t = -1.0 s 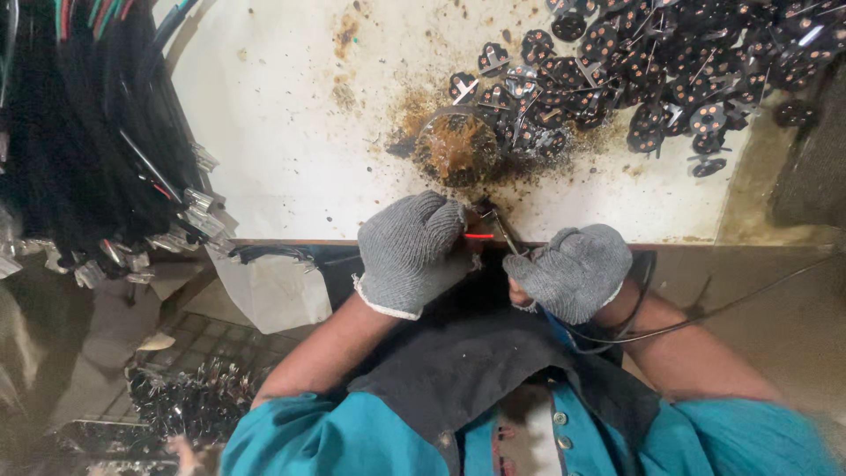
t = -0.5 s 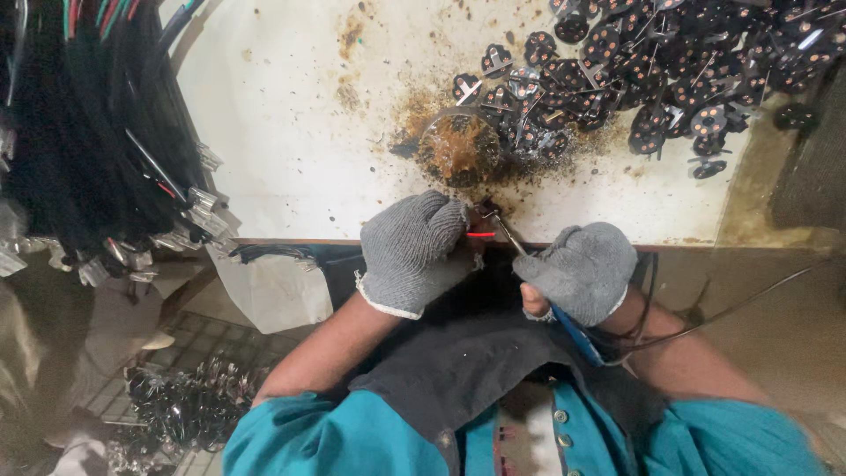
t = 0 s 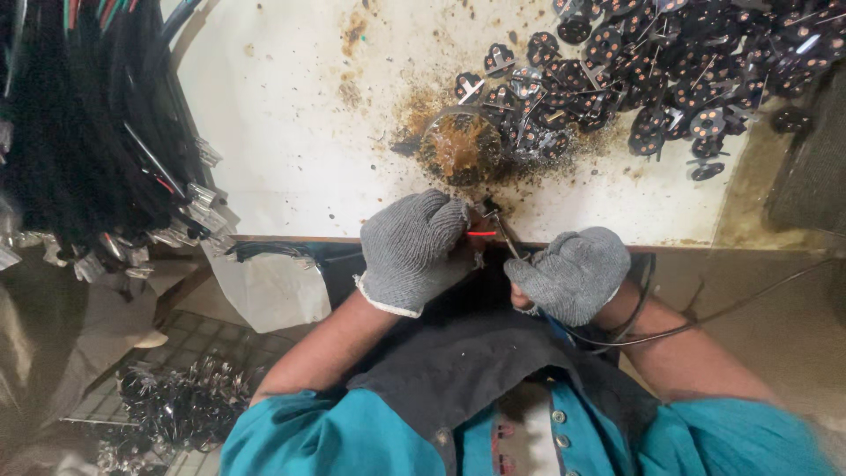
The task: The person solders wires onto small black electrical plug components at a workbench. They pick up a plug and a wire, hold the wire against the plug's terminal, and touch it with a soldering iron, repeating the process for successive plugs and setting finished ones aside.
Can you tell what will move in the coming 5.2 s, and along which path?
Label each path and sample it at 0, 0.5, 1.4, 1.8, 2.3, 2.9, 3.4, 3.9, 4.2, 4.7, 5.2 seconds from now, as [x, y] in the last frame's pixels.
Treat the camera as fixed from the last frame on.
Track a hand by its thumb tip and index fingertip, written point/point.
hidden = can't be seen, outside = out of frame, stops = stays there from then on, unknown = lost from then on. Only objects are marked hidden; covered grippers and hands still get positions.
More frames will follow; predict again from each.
blue-handled soldering iron: [534, 280] [578, 277] [558, 236] [570, 249] [573, 259] [589, 254] [576, 251] [593, 249] [572, 258] [582, 254] [562, 256]
black cable with red and green wires: [476, 234] [475, 233] [473, 236] [473, 241] [479, 246] [482, 248] [485, 254] stops
left hand: [471, 246]/[465, 225] [471, 242]/[469, 225] [481, 248]/[464, 226] [479, 257]/[475, 226] [473, 250]/[463, 248] [471, 259]/[461, 253] [473, 264]/[465, 258] [469, 256]/[461, 253] [471, 255]/[463, 250] [461, 261]/[460, 257] [456, 269]/[461, 256]
right hand: [512, 279]/[531, 298] [554, 247]/[539, 254] [475, 234]/[493, 222] [499, 240]/[494, 237] [500, 266]/[507, 244] [511, 251]/[514, 240] [502, 250]/[507, 246] [510, 256]/[514, 242] [492, 257]/[497, 244] [501, 255]/[508, 243] [492, 253]/[499, 250]

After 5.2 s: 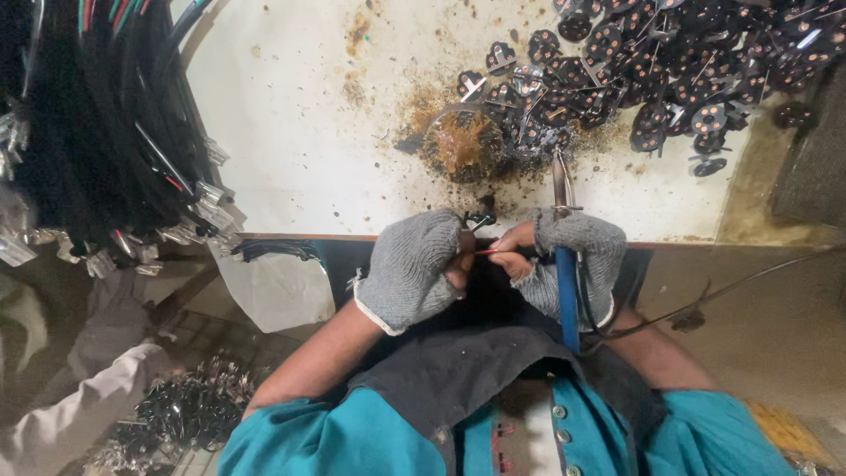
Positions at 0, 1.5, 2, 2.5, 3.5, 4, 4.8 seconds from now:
blue-handled soldering iron: [564, 251] [588, 230] [586, 235] [583, 236] [541, 259] [546, 238] [556, 282]
small black plug component: [482, 217] [389, 102] [391, 102] [388, 101] [497, 251] [486, 210] [489, 210]
black cable with red and green wires: [481, 251] [380, 154] [386, 153] [385, 153] [480, 262] [477, 228] [475, 229]
left hand: [459, 265]/[464, 252] [415, 150]/[397, 154] [414, 150]/[398, 149] [413, 152]/[397, 151] [475, 293]/[468, 271] [473, 237]/[465, 222] [476, 232]/[469, 218]
right hand: [494, 249]/[501, 246] [523, 214]/[529, 208] [523, 220]/[528, 209] [523, 219]/[528, 211] [509, 241]/[502, 225] [502, 231]/[514, 221] [510, 295]/[525, 239]

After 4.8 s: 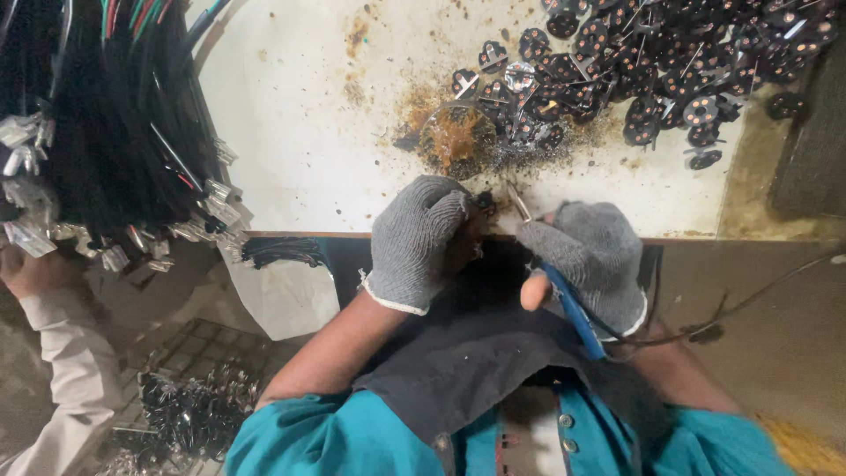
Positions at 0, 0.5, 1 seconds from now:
blue-handled soldering iron: [553, 274] [534, 278] [542, 283]
right hand: [507, 287]/[521, 232] [524, 281]/[510, 260] [526, 278]/[519, 257]

